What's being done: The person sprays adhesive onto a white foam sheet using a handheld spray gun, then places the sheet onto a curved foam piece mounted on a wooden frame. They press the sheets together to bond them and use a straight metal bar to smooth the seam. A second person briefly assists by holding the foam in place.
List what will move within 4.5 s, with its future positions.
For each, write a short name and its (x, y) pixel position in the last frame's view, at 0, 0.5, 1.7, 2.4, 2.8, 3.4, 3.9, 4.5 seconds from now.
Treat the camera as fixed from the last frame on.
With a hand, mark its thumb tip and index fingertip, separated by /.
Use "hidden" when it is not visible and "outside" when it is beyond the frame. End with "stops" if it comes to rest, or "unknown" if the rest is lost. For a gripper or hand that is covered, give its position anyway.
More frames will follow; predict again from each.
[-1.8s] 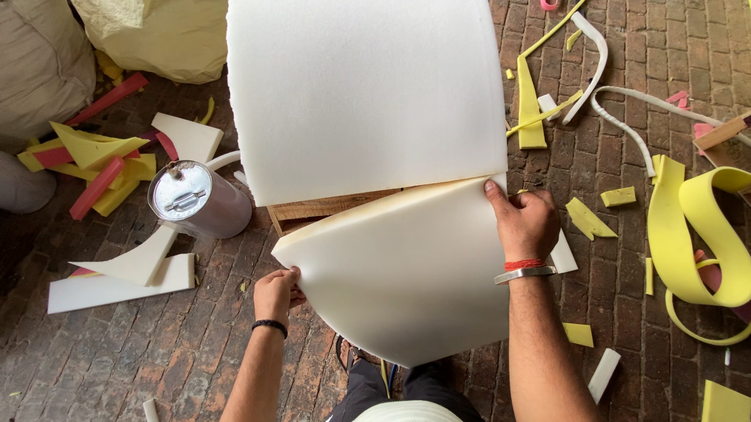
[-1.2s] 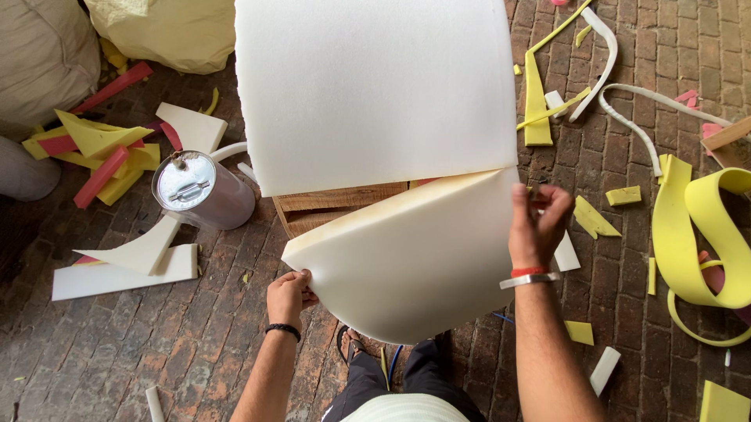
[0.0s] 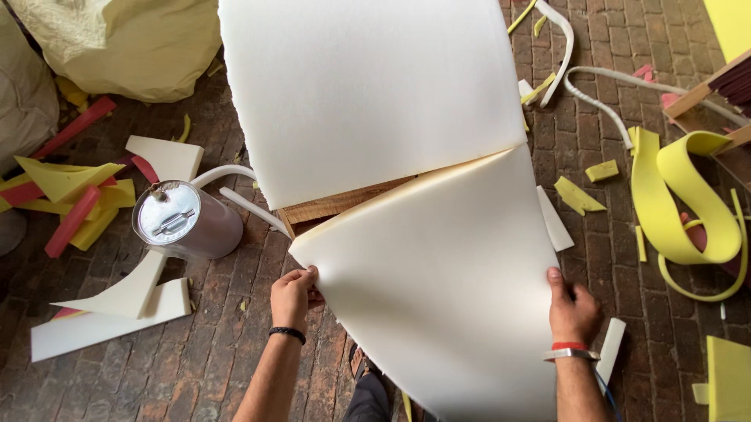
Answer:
white foam sheet with glued edge: (440, 293) (445, 291) (485, 308) (451, 314) (449, 328) (453, 328) (450, 319) (433, 301)
left hand: (311, 267)/(316, 279) (311, 275)/(314, 286) (335, 301)/(330, 315) (314, 262)/(310, 271) (308, 272)/(301, 288) (308, 273)/(303, 289) (301, 269)/(294, 286) (309, 300)/(302, 316)
right hand: (549, 273)/(556, 300) (564, 280)/(583, 317) (604, 268)/(634, 298) (575, 288)/(601, 330) (583, 309)/(609, 349) (581, 314)/(604, 354) (582, 317)/(613, 347) (533, 293)/(543, 311)

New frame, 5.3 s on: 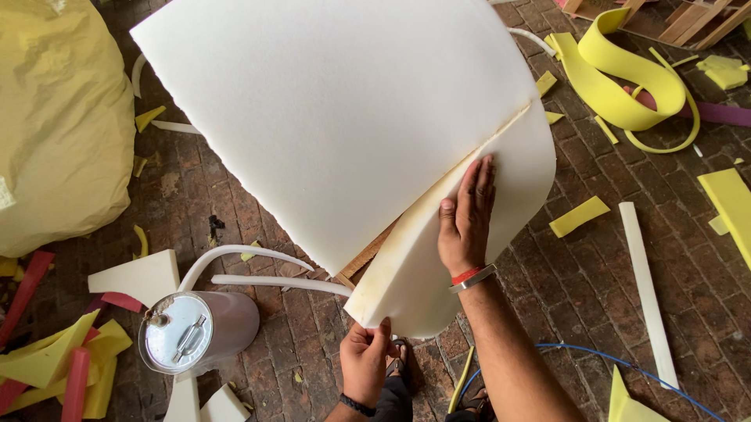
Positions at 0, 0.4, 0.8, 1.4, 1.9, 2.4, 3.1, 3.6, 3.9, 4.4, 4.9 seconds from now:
white foam sheet with glued edge: (464, 223) (460, 231) (464, 218) (457, 234) (451, 238) (464, 223) (469, 236) (473, 234) (480, 230) (476, 236) (466, 228)
left hand: (382, 320)/(385, 330) (378, 318)/(381, 329) (401, 342)/(403, 339) (370, 322)/(372, 332) (381, 319)/(382, 327) (369, 301)/(370, 308) (423, 176)/(424, 103) (407, 189)/(422, 160) (416, 170)/(412, 165) (408, 173)/(406, 167) (415, 168)/(408, 165)
right hand: (447, 195)/(478, 158) (444, 192)/(475, 159) (473, 195)/(510, 156) (444, 165)/(500, 130) (482, 133)/(536, 108) (362, 301)/(408, 253) (423, 206)/(482, 174) (422, 218)/(472, 176) (419, 217)/(471, 174) (429, 241)/(471, 196) (397, 295)/(393, 290)

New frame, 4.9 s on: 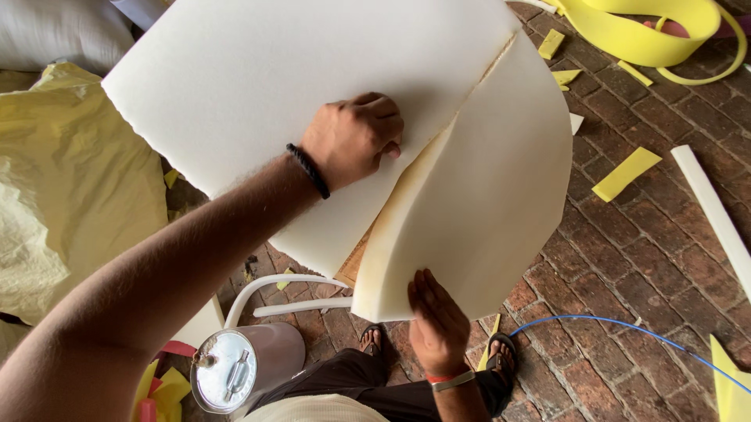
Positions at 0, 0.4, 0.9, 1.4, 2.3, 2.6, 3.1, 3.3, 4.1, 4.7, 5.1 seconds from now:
white foam sheet with glued edge: (475, 199) (502, 196) (499, 214) (483, 202) (483, 190) (493, 197) (491, 192) (480, 199) (469, 191) (479, 188) (474, 184)
left hand: (396, 142)/(386, 140) (399, 136)/(386, 141) (454, 281)/(468, 210) (421, 265)/(436, 198) (379, 244)/(385, 175) (393, 264)/(374, 180) (395, 249)/(372, 166) (420, 186)/(418, 114) (430, 184)/(414, 106) (411, 113)/(410, 43) (406, 127)/(406, 60)
right hand: (413, 290)/(407, 285) (515, 324)/(508, 310) (415, 312)/(411, 299) (399, 313)/(399, 292) (396, 279)/(389, 278) (392, 278)/(387, 273) (435, 235)/(467, 196) (437, 173)/(481, 121) (438, 179)/(485, 111) (412, 192)/(464, 137) (379, 179)/(436, 124)

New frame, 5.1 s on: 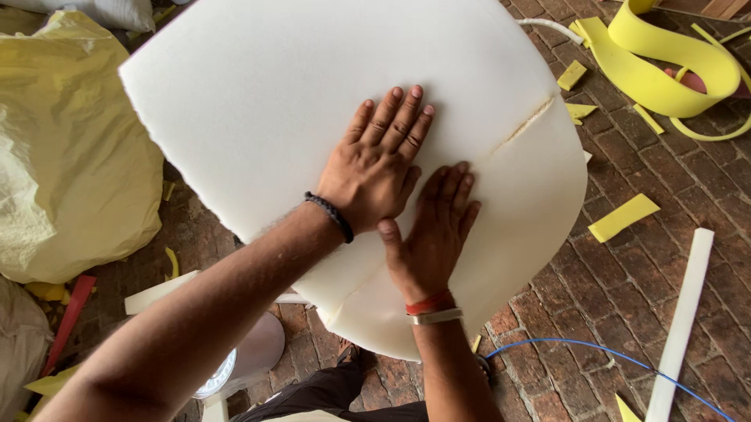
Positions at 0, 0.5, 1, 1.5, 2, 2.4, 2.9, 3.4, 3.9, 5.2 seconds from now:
white foam sheet with glued edge: (475, 240) (474, 243) (457, 268) (455, 270) (456, 225) (456, 225) (465, 230) (409, 252) (421, 294) (373, 253)
left hand: (418, 170)/(428, 106) (419, 166)/(427, 107) (463, 172)/(464, 96) (477, 183)/(507, 122) (311, 240)/(326, 241) (358, 298)/(347, 306) (410, 339)/(402, 351) (354, 329)/(342, 334) (327, 363)/(320, 373) (504, 214)/(503, 176)
right hand: (383, 222)/(448, 170) (363, 243)/(441, 198) (486, 184)/(549, 143) (476, 180)/(522, 125) (456, 219)/(497, 161) (440, 267)/(441, 250) (518, 281)/(523, 262) (507, 223)/(505, 201) (526, 261)/(525, 262) (475, 246)/(480, 244)

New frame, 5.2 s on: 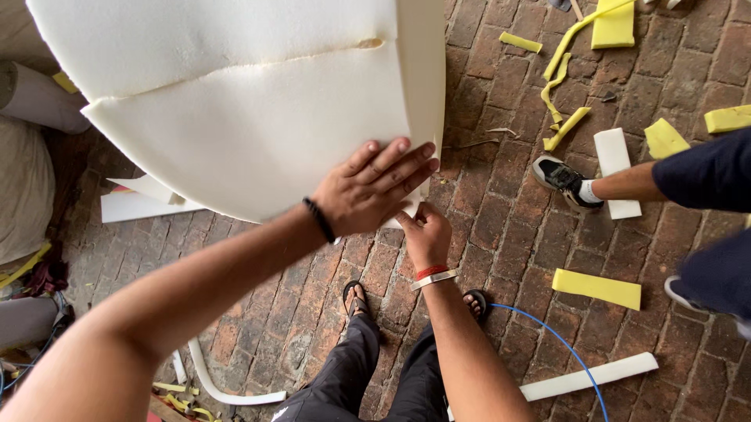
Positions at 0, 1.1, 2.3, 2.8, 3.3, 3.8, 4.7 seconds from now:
white foam sheet with glued edge: (270, 141) (278, 118) (431, 133) (437, 140) (398, 166) (402, 167) (411, 155)
left hand: (413, 203)/(430, 167) (369, 217)/(408, 207) (185, 97)/(172, 97) (201, 90)/(193, 93) (225, 89)/(180, 16) (220, 89)/(186, 36) (158, 92)/(127, 42)
right hand: (393, 209)/(404, 212) (394, 207)/(403, 196) (264, 180)/(272, 176) (267, 193)/(271, 184) (257, 73)/outside (297, 46)/outside (203, 102)/(201, 10)

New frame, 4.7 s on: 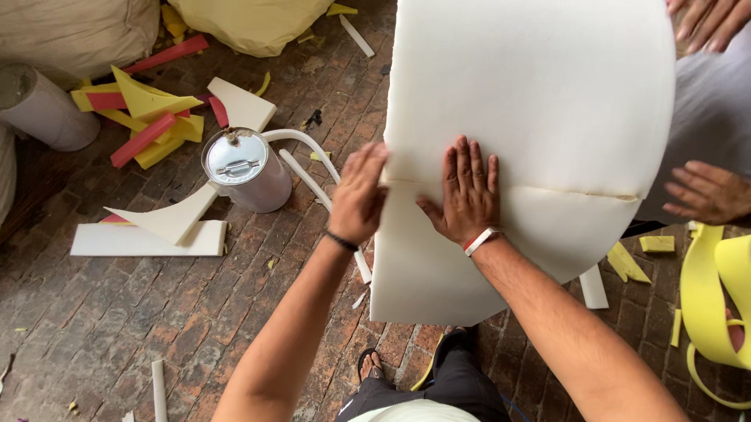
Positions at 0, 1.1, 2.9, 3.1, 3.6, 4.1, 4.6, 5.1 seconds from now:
white foam sheet with glued edge: (493, 249) (474, 247) stops
left hand: (389, 185)/(388, 151) (338, 316)/(331, 304) (318, 383)/(317, 376) (314, 329)/(313, 322) (416, 184)/(401, 136) (436, 115)/(431, 64) (458, 136)/(462, 86) (450, 123)/(451, 76)
right hand: (420, 198)/(453, 147) (394, 176)/(415, 131) (388, 165)/(398, 121) (405, 162)/(415, 125) (413, 180)/(442, 136) (437, 111)/(475, 68) (428, 186)/(476, 159) (413, 204)/(455, 178)

